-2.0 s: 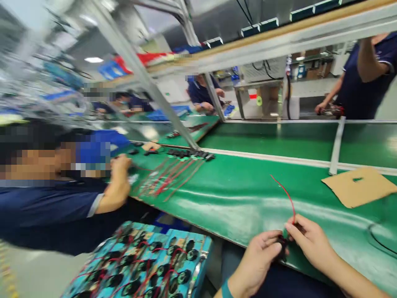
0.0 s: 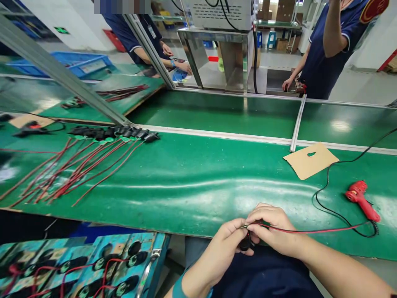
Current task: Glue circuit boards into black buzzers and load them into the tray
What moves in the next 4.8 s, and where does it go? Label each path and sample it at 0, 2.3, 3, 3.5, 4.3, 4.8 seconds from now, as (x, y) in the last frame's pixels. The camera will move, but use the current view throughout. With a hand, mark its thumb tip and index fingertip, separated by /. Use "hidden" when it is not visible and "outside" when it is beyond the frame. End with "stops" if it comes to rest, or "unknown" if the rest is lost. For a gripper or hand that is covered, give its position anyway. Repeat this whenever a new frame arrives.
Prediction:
black buzzer with green circuit board and red wire: (246, 239) (221, 221) (242, 215) (225, 197) (218, 193) (218, 193)
red hot glue gun: (360, 198) (340, 169) (327, 183) (337, 173) (345, 172) (390, 173)
left hand: (251, 230)/(257, 233) (221, 207)/(228, 207) (239, 199)/(250, 203) (236, 188)/(235, 187) (321, 173)/(311, 181) (296, 159)/(288, 171)
right hand: (248, 226)/(246, 230) (335, 177)/(325, 173) (325, 196)/(313, 189) (332, 187)/(319, 181) (329, 183)/(319, 178) (374, 184)/(362, 178)

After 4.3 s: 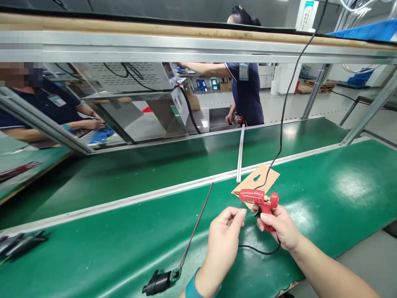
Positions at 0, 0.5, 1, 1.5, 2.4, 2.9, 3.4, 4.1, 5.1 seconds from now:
red hot glue gun: (262, 203) (301, 184) (275, 183) (264, 176) (273, 174) (276, 173) (285, 164) (316, 156) hidden
left hand: (249, 209)/(246, 220) (235, 197)/(232, 212) (254, 229)/(248, 206) (268, 223)/(259, 198) (285, 222)/(269, 193) (291, 217)/(273, 190) (292, 216)/(273, 190) (280, 212)/(268, 190) outside/(166, 265)
right hand: (260, 216)/(255, 211) (300, 194)/(294, 189) (278, 191)/(276, 190) (265, 183)/(260, 178) (276, 180)/(270, 175) (279, 178)/(276, 178) (284, 167)/(285, 174) (316, 161)/(305, 163) unknown

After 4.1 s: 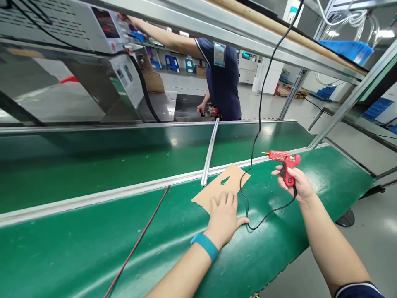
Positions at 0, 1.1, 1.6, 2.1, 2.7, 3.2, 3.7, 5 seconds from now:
red hot glue gun: (286, 162) hidden hidden hidden outside outside outside outside
left hand: (247, 218)/(237, 194) outside outside outside outside outside outside outside

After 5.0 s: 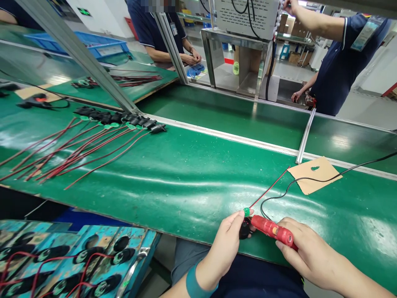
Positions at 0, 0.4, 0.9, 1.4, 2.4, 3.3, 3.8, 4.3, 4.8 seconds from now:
black buzzer with green circuit board and red wire: (245, 226) (245, 226) (244, 225) (241, 221) (229, 251) (214, 259) (218, 260) stops
red hot glue gun: (274, 231) (278, 227) (288, 223) (353, 215) (319, 189) stops
left hand: (246, 212)/(253, 223) (247, 209)/(255, 219) (245, 207)/(255, 213) (242, 206)/(248, 207) (229, 239)/(242, 243) (219, 267)/(228, 247) (222, 269)/(229, 252) (218, 266)/(221, 251) (219, 268)/(222, 248)
right hand: (283, 244)/(280, 247) (283, 239)/(283, 245) (292, 235)/(293, 241) (349, 220)/(339, 219) (238, 232)/(243, 244) (226, 258)/(220, 269) (231, 258)/(229, 269) (229, 264)/(230, 271) (232, 262)/(232, 275)

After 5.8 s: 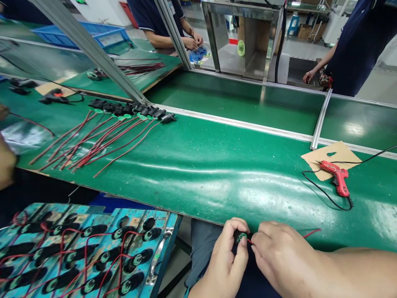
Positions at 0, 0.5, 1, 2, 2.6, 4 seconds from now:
black buzzer with green circuit board and red wire: (241, 238) (244, 239) (245, 236) (252, 236) (250, 235) (253, 229)
left hand: (242, 236)/(247, 234) (246, 236)/(250, 234) (250, 235)/(252, 226) (254, 239)/(258, 230) (248, 232)/(257, 230) (253, 226)/(256, 218)
right hand: (257, 245)/(255, 251) (257, 254)/(256, 256) (257, 247)/(252, 249) (266, 241)/(261, 245) (266, 250)/(263, 254) (270, 251)/(261, 243)

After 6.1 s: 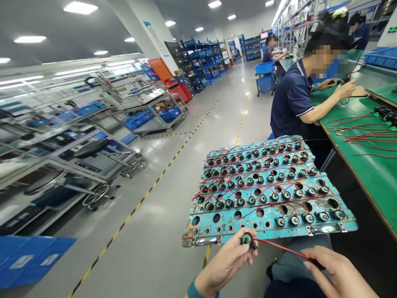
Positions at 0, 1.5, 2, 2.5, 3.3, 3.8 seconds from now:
black buzzer with green circuit board and red wire: (248, 241) (192, 209) (195, 205) (209, 206) (209, 206) hidden
left hand: (250, 247)/(256, 236) (198, 205)/(196, 206) (200, 205)/(197, 201) (206, 195)/(210, 197) (211, 191)/(212, 190) (306, 189)/(302, 189)

